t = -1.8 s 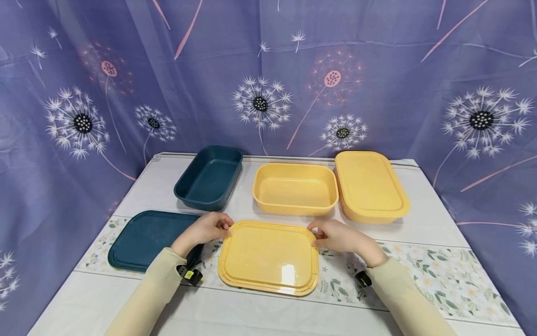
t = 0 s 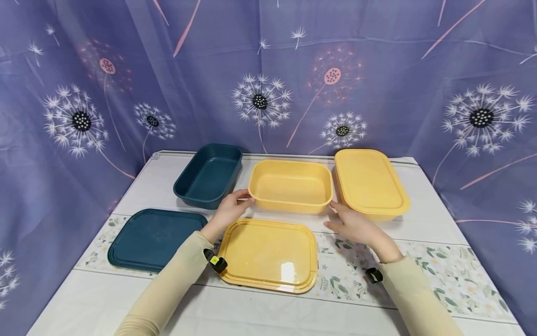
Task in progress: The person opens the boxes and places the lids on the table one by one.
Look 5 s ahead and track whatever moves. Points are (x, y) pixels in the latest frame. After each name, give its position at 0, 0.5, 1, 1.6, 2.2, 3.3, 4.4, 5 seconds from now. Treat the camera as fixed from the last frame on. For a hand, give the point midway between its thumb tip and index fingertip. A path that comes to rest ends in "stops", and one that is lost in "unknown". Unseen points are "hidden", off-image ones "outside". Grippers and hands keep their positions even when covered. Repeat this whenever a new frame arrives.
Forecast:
yellow plastic box: (290, 186) (282, 183) (275, 180) (273, 177) stops
left hand: (255, 195) (248, 192) (247, 190) (246, 187) (247, 190) (286, 201) (316, 200) (338, 198)
right hand: (330, 210) (321, 206) (313, 203) (311, 199) (311, 200) (334, 196) (368, 190) (404, 183)

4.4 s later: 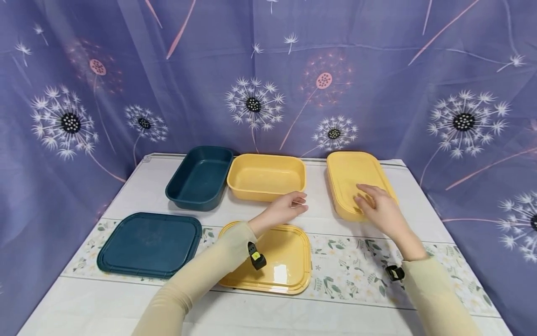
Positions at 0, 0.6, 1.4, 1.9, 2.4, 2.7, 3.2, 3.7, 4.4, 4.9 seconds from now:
left hand: (310, 201) (330, 199) (342, 191) (344, 194) (352, 199) (351, 198) (336, 185) (336, 185) (333, 183) (332, 181)
right hand: (359, 191) (393, 184) (394, 193) (394, 194) (398, 192) (400, 195) (400, 211) (395, 213) stops

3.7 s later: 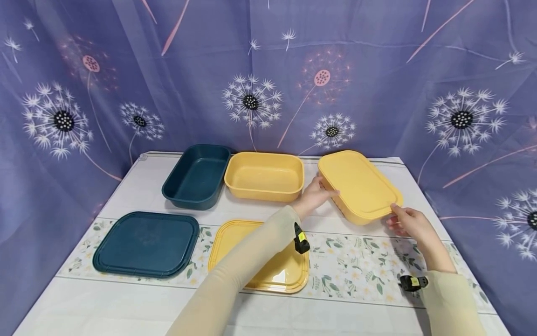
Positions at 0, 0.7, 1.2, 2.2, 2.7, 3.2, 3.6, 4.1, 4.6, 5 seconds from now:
left hand: (334, 183) (331, 181) (330, 179) (330, 179) (330, 186) (329, 192) (328, 195) (331, 200) stops
right hand: (393, 211) (397, 211) (396, 214) (398, 212) (403, 207) (403, 202) (405, 199) (408, 194) (406, 190) (403, 188)

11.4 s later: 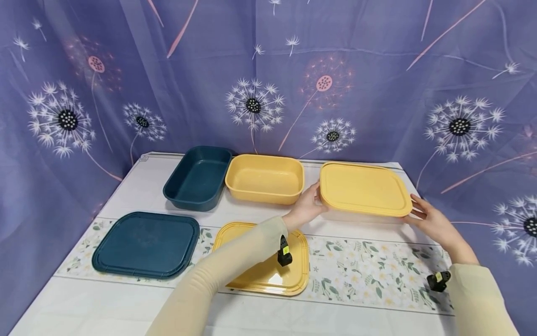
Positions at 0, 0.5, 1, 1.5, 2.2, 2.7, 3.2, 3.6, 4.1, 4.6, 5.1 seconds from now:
yellow plastic lid: (365, 189) (365, 191) (366, 191) (366, 191) (368, 194) (368, 194) (371, 197) (376, 199) (379, 201) (385, 200) (386, 199)
left hand: (328, 193) (329, 194) (329, 194) (330, 195) (331, 196) (331, 197) (334, 198) (336, 200) (338, 201) stops
right hand: (407, 203) (408, 205) (410, 206) (409, 207) (413, 208) (413, 209) (419, 211) (426, 210) (432, 209) (439, 205) (441, 203)

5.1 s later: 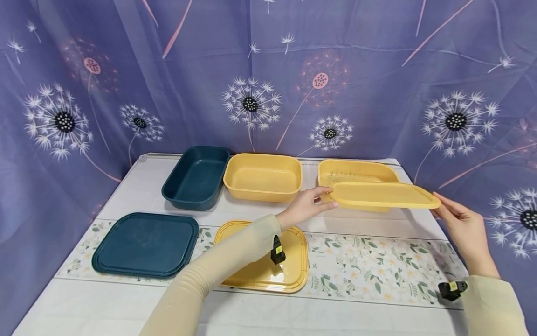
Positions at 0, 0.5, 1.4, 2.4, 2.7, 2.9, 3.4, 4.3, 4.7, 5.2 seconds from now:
yellow plastic lid: (383, 195) (389, 192) (402, 183) (415, 192) (413, 199) (410, 204) (393, 229) (378, 245) (374, 241) (371, 237)
left hand: (339, 196) (342, 192) (347, 180) (355, 185) (353, 186) (351, 189) (344, 204) (333, 220) (329, 221) (326, 218)
right hand: (438, 199) (445, 194) (463, 186) (488, 189) (485, 192) (479, 196) (450, 217) (423, 231) (414, 227) (410, 221)

